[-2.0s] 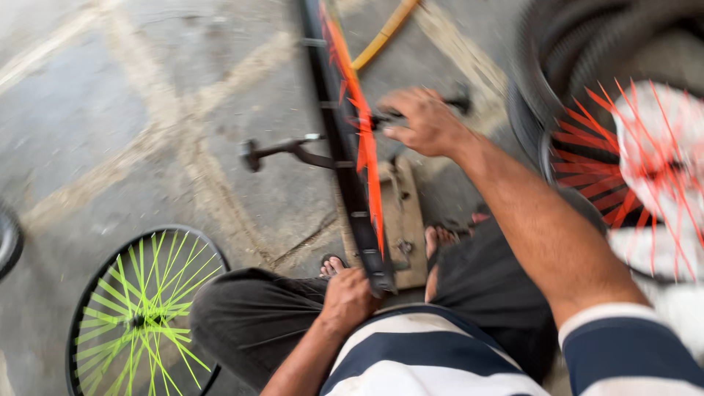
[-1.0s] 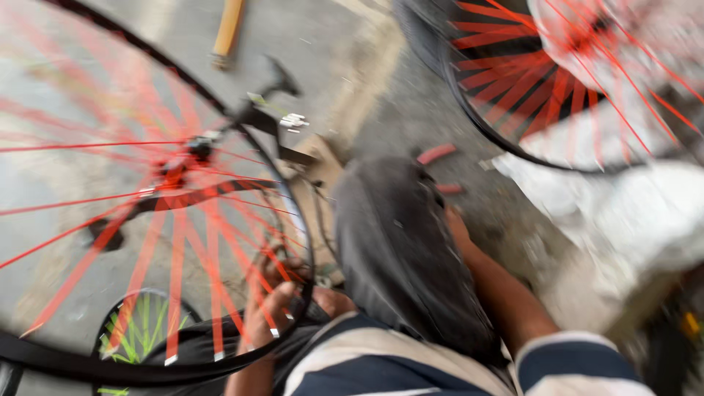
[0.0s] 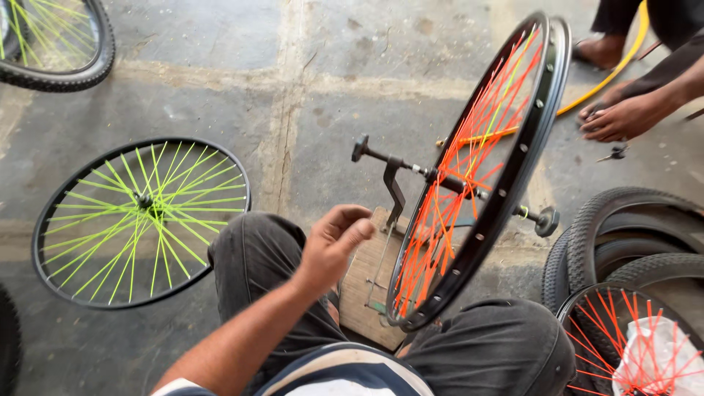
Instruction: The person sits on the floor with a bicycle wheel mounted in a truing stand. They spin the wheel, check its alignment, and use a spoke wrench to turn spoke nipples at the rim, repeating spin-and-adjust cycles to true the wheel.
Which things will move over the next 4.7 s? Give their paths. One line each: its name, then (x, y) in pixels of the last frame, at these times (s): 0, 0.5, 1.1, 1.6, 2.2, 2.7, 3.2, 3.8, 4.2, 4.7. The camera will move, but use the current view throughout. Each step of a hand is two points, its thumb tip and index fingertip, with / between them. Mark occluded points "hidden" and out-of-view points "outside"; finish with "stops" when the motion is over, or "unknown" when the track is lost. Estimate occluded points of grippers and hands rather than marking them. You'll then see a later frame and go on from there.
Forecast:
red-handled pliers: (520, 347) (564, 339) (368, 214) (409, 218) (412, 205) (406, 204) (397, 209) stops
steel open-ended spanner: hidden (702, 373) (517, 286) hidden hidden hidden hidden hidden (475, 243) (473, 251)
left hand: (365, 226)/(370, 216) (485, 368)/(519, 299) (382, 232)/(382, 217) (416, 242)/(410, 230) (423, 226)/(414, 232) (422, 220)/(415, 216) (408, 232)/(405, 205) (407, 233)/(407, 204) (407, 232)/(408, 201) (401, 233)/(402, 205)
right hand: (494, 322)/(494, 315) (496, 322)/(503, 313) (500, 294)/(492, 298) (459, 294)/(450, 297) (449, 294)/(439, 297) (440, 298)/(433, 297) (437, 238)/(449, 234) (447, 233)/(450, 226) (478, 206)/(474, 200) (462, 223)/(458, 219)

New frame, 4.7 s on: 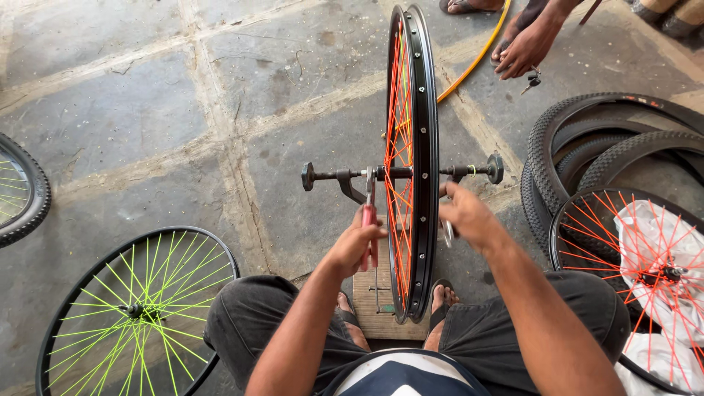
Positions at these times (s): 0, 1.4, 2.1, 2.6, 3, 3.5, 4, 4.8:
red-handled pliers: (370, 217) (461, 264) (463, 287) stops
steel open-ended spanner: (448, 222) (457, 256) hidden hidden hidden hidden hidden hidden
left hand: (382, 233)/(373, 208) (396, 333)/(383, 303) (402, 327)/(397, 316) (375, 288)/(379, 283) (398, 95)/(411, 75) (352, 292)/(355, 295) (403, 335)/(400, 314) (400, 328)/(399, 312)
right hand: (427, 203)/(423, 200) (456, 285)/(467, 271) (429, 181)/(434, 166) (434, 163)/(435, 150) (428, 165)/(430, 157) (429, 172)/(430, 166) (434, 176)/(432, 170) (425, 278)/(422, 276)

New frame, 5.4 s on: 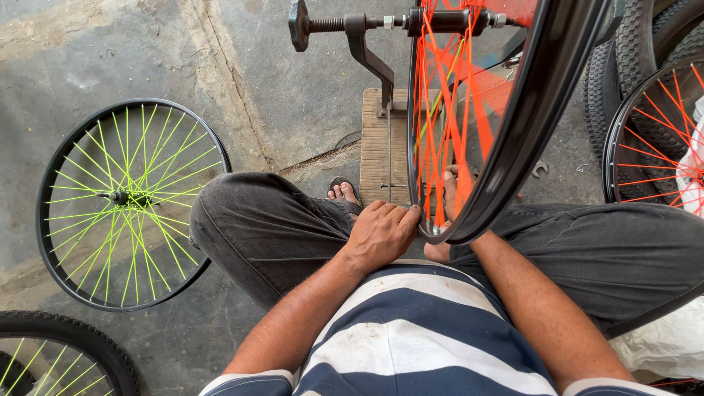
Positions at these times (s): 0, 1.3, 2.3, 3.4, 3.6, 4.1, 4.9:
black bicycle wheel with orange spokes and one green spoke: (462, 24) (484, 16) (496, 10) (496, 8) (495, 7) (492, 9) (475, 10)
small round metal spoke wrench: hidden hidden (499, 180) (467, 181) (464, 177) (471, 189) (461, 184)
left hand: (415, 226)/(416, 212) (454, 156)/(436, 122) (445, 158)/(446, 143) (445, 158)/(446, 143) (447, 161)/(448, 147) (461, 194)/(448, 173) (465, 194)/(442, 176)
right hand: (446, 165)/(443, 164) (428, 188)/(427, 184) (488, 176)/(484, 156) (451, 191)/(450, 173) (442, 194)/(453, 185) (457, 223)/(456, 209) (450, 226)/(451, 217)

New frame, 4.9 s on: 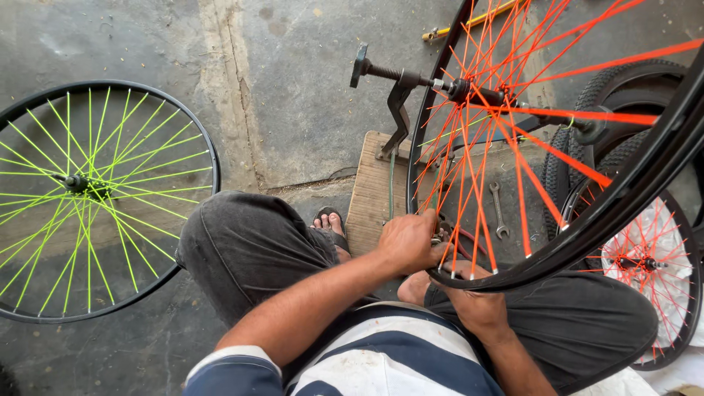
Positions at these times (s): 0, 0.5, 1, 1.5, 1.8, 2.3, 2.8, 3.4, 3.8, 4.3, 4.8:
small round metal spoke wrench: (439, 239) (439, 246) (446, 234) (436, 241) (436, 241) (436, 241) (435, 241) (436, 253) (430, 239) (436, 244) (438, 242)
left hand: (454, 250)/(431, 229) (442, 267)/(439, 244) (434, 219)/(433, 211) (434, 253)/(432, 232) (443, 244)/(428, 225) (449, 240)/(436, 221) (444, 251)/(428, 225) (438, 259)/(446, 248) (435, 251)/(434, 233) (439, 256)/(427, 236) (438, 238)/(421, 227)
right hand: (436, 278)/(438, 269) (453, 260)/(450, 242) (448, 245)/(445, 224) (436, 258)/(441, 240) (429, 273)/(431, 265) (429, 266)/(433, 252) (428, 268)/(439, 269) (439, 281)/(446, 273) (449, 285)/(458, 281) (441, 284)/(451, 281) (439, 257)/(441, 241)

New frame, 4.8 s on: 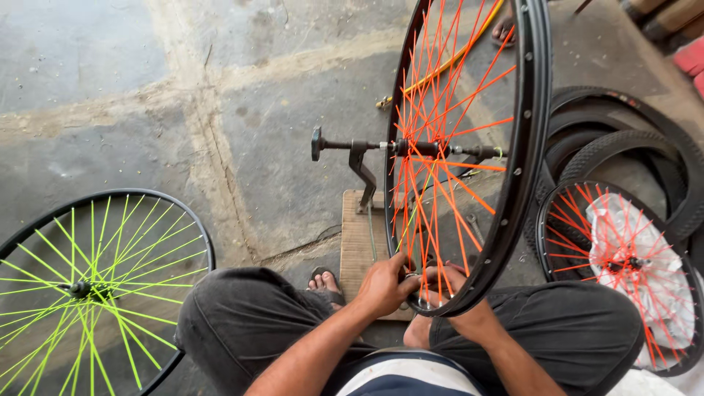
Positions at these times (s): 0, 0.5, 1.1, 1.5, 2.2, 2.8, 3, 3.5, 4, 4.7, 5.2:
black bicycle wheel with orange spokes and one green spoke: (435, 148) (430, 151) (431, 150) (431, 149) (424, 158) (424, 154) (422, 156) (422, 154) (423, 148) stops
small round metal spoke wrench: (420, 280) (419, 281) (418, 281) (415, 277) (424, 266) hidden hidden hidden (418, 280) (418, 292) (417, 288)
left hand: (421, 277)/(405, 270) (438, 263)/(422, 234) (418, 262)/(404, 225) (416, 260)/(402, 225) (446, 336)/(439, 315) (403, 325)/(403, 305) (404, 326)/(404, 306) (404, 324)/(405, 305) (414, 251)/(403, 234) (424, 274)/(412, 269) (420, 291)/(426, 286)
right hand: (424, 295)/(423, 279) (437, 265)/(434, 254) (418, 282)/(414, 265) (413, 291)/(412, 272) (429, 264)/(431, 254) (419, 279)/(414, 277) (413, 275)/(410, 279) (416, 271)/(411, 285) (424, 284)/(419, 266) (429, 289)/(422, 273) (431, 319)/(434, 310)

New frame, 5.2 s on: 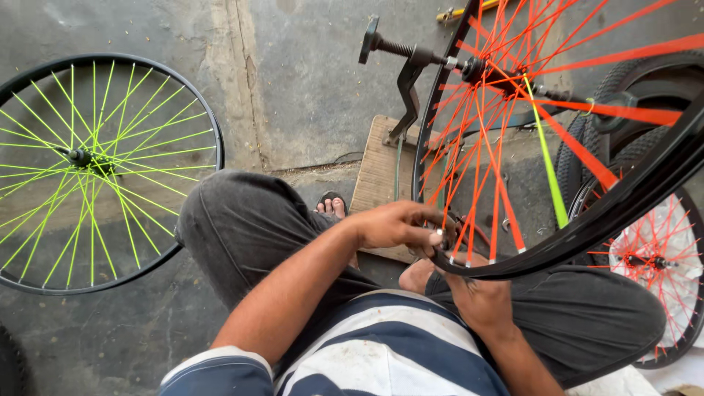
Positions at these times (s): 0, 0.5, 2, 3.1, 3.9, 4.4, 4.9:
black bicycle wheel with orange spokes and one green spoke: (500, 79) (499, 78) (502, 77) (496, 80) (484, 83) (483, 84) (497, 81)
small round metal spoke wrench: (439, 234) (450, 247) (434, 230) hidden hidden (525, 163) (515, 218)
left hand: (442, 237)/(448, 234) (459, 251)/(461, 227) (444, 212)/(445, 199) (422, 174)/(419, 171) (427, 192)/(432, 185) (420, 196)/(420, 185) (425, 196)/(424, 183)
right hand: (444, 267)/(450, 259) (450, 269)/(455, 259) (446, 232)/(444, 223) (469, 196)/(475, 191) (520, 105)/(523, 106) (533, 157)/(533, 144) (503, 215)/(512, 195)

